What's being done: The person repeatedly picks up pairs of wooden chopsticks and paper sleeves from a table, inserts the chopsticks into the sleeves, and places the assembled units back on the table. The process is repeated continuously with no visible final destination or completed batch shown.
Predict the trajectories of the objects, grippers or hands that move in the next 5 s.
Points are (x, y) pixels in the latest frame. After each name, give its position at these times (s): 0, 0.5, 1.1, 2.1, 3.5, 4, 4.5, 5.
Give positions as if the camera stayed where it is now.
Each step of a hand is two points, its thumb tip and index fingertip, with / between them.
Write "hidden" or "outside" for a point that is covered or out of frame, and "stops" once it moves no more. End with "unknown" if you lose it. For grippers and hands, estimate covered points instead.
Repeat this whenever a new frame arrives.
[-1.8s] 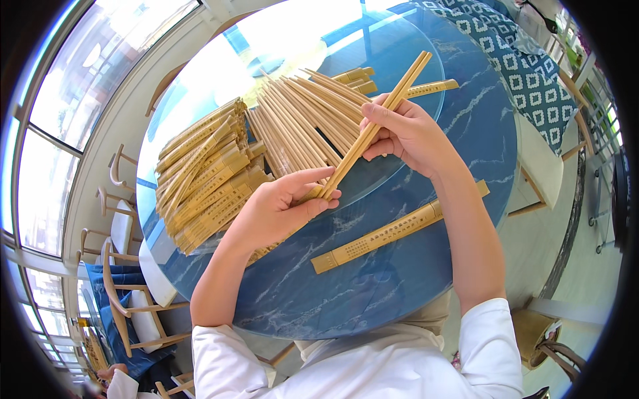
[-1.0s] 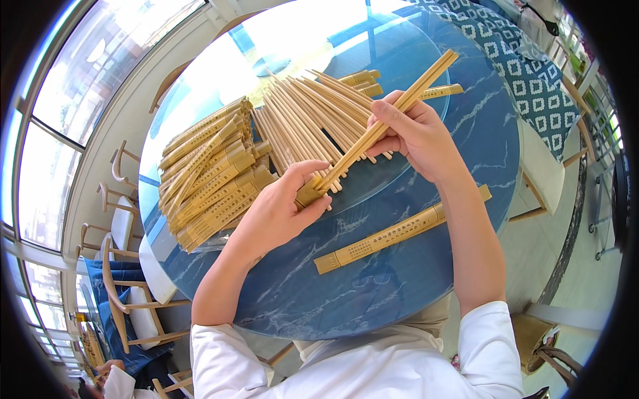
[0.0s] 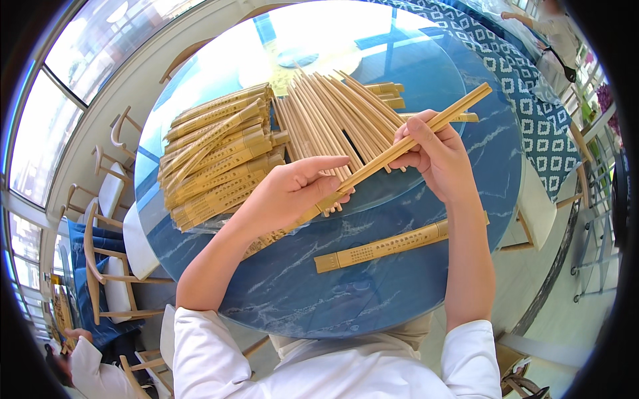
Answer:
pair of wooden chopsticks: (414, 138) (401, 143) (388, 147) (370, 140) (356, 149) (349, 137) (357, 133) (349, 138)
tan printed paper sleeve: (295, 223) (293, 227) (292, 226) (242, 185) (247, 193) (244, 169) (265, 161) (264, 162)
left hand: (335, 181)/(347, 161) (338, 179)/(349, 160) (336, 179)/(341, 152) (300, 176)/(296, 173) (303, 176)/(298, 185) (288, 163)/(284, 163) (270, 158)/(260, 150) (271, 163)/(259, 158)
right hand: (414, 115)/(404, 128) (409, 115)/(401, 125) (382, 131)/(375, 138) (425, 108)/(406, 117) (414, 120)/(412, 115) (417, 115)/(406, 113) (428, 111)/(415, 108) (409, 118)/(397, 116)

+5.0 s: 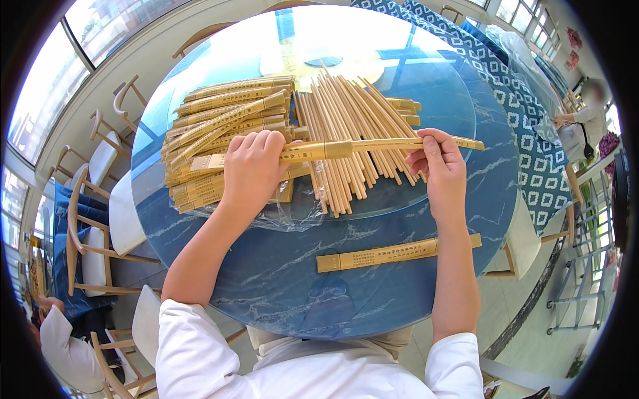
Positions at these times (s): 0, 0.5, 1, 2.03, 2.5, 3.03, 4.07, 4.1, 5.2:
pair of wooden chopsticks: (367, 145) (365, 152) (357, 158) hidden hidden hidden hidden hidden hidden
tan printed paper sleeve: (280, 154) (281, 160) (280, 165) (291, 178) (278, 183) (243, 115) (223, 122) stops
left hand: (284, 156)/(276, 149) (288, 164)/(280, 154) (296, 160)/(280, 159) (315, 166)/(294, 172) (315, 179)/(299, 177) (255, 123)/(242, 104) (280, 178)/(281, 167) stops
right hand: (428, 137)/(416, 133) (402, 155)/(410, 125) (389, 173)/(401, 134) (356, 198)/(364, 154) (350, 201)/(366, 145) (370, 166)/(375, 140) (306, 203)/(299, 191) (304, 200)/(298, 189) (292, 200)/(297, 194)

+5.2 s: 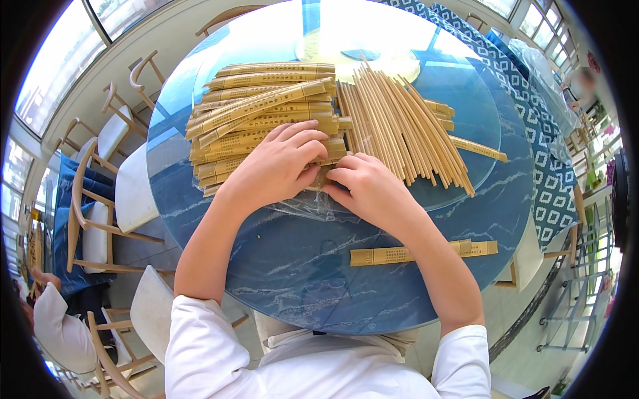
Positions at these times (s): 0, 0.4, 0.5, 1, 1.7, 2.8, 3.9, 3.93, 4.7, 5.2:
left hand: (316, 168)/(319, 157) (315, 168)/(319, 156) (315, 167)/(319, 156) (315, 168)/(319, 156) (325, 185)/(317, 173) (319, 183)/(308, 185) (313, 180)/(301, 183) (314, 180)/(302, 182) (314, 194)/(306, 187) (312, 191)/(310, 181)

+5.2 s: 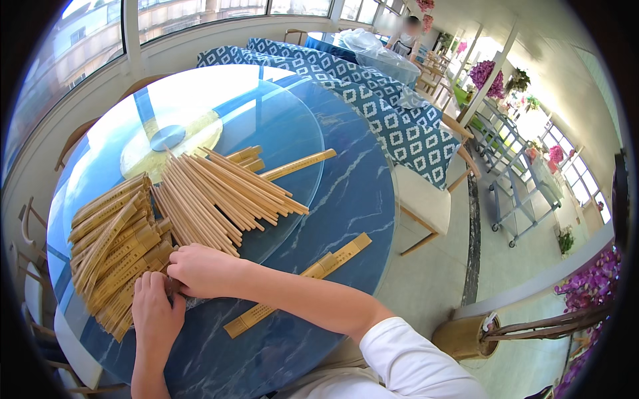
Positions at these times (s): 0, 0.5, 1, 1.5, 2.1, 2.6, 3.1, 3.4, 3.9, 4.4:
tan printed paper sleeve: hidden (179, 282) (179, 282) (170, 264) (147, 201) (145, 299) stops
left hand: (172, 293)/(165, 287) (175, 291)/(171, 286) (174, 287)/(171, 284) (175, 277)/(168, 272) (124, 262)/(114, 243) (191, 284)/(191, 272) (193, 279)/(192, 267) (193, 276)/(191, 262) stops
right hand: (183, 289)/(184, 280) (189, 285)/(187, 276) (186, 280)/(184, 276) (176, 238)/(177, 235) (208, 166)/(212, 155) (200, 286)/(201, 278) (261, 201)/(265, 201) (259, 223)/(265, 219) (262, 217)/(266, 211) (258, 217)/(263, 210)

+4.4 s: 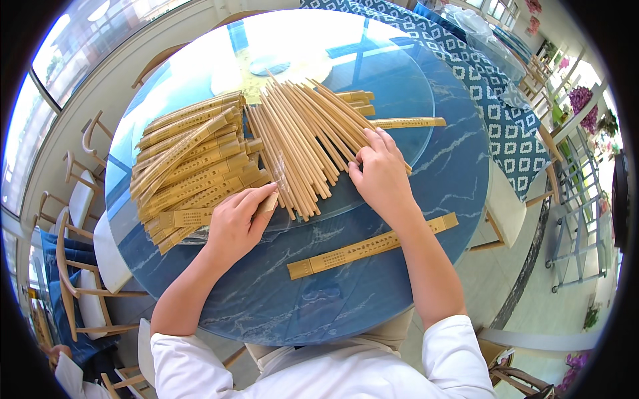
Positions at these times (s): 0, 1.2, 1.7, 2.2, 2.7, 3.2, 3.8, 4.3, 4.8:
tan printed paper sleeve: (208, 216) (205, 212) (204, 212) (218, 215) (216, 213) (212, 222) (214, 224) (214, 229) (244, 251)
pair of wooden chopsticks: (359, 123) (360, 117) (362, 151) (290, 212) (285, 225) (418, 170) (377, 121) (398, 141) (376, 153)
left hand: (272, 203)/(273, 186) (257, 196)/(257, 180) (257, 203)/(243, 165) (276, 220)/(282, 202) (278, 226)/(284, 209) (268, 212)/(272, 186) (280, 226)/(273, 194) (264, 214)/(278, 196) (258, 201)/(297, 227)
right hand: (356, 161)/(362, 157) (398, 127)/(402, 127) (353, 182)/(370, 179) (285, 281)/(284, 277) (271, 270)/(270, 258) (425, 175)/(443, 161) (358, 126)/(369, 129) (409, 127)/(400, 123) (386, 141)/(372, 132)

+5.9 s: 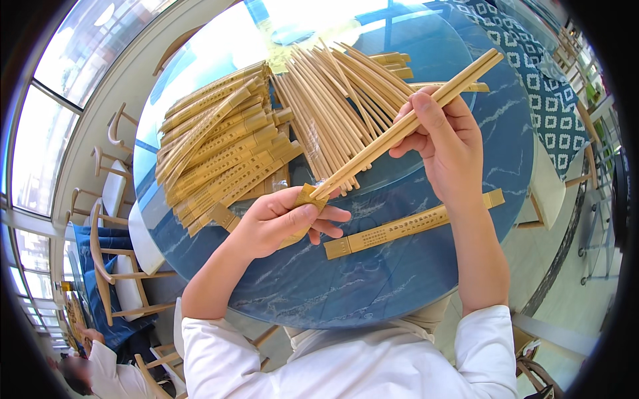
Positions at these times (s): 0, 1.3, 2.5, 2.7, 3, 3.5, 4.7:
tan printed paper sleeve: (280, 237) (269, 232) (281, 246) (282, 248) (269, 235) (272, 232) (282, 213)
pair of wooden chopsticks: (406, 125) (404, 132) (424, 143) (427, 146) (408, 134) (396, 134) (427, 147)
left hand: (308, 205)/(333, 188) (315, 218)/(324, 165) (304, 202)/(322, 162) (311, 211)/(324, 164) (318, 220)/(325, 168) (315, 222)/(307, 192) (306, 209)/(304, 162)
right hand: (423, 95)/(410, 96) (424, 102)/(407, 98) (432, 134)/(418, 119) (436, 132)/(422, 117) (419, 111)/(407, 108) (413, 101)/(399, 103) (445, 134)/(433, 114)

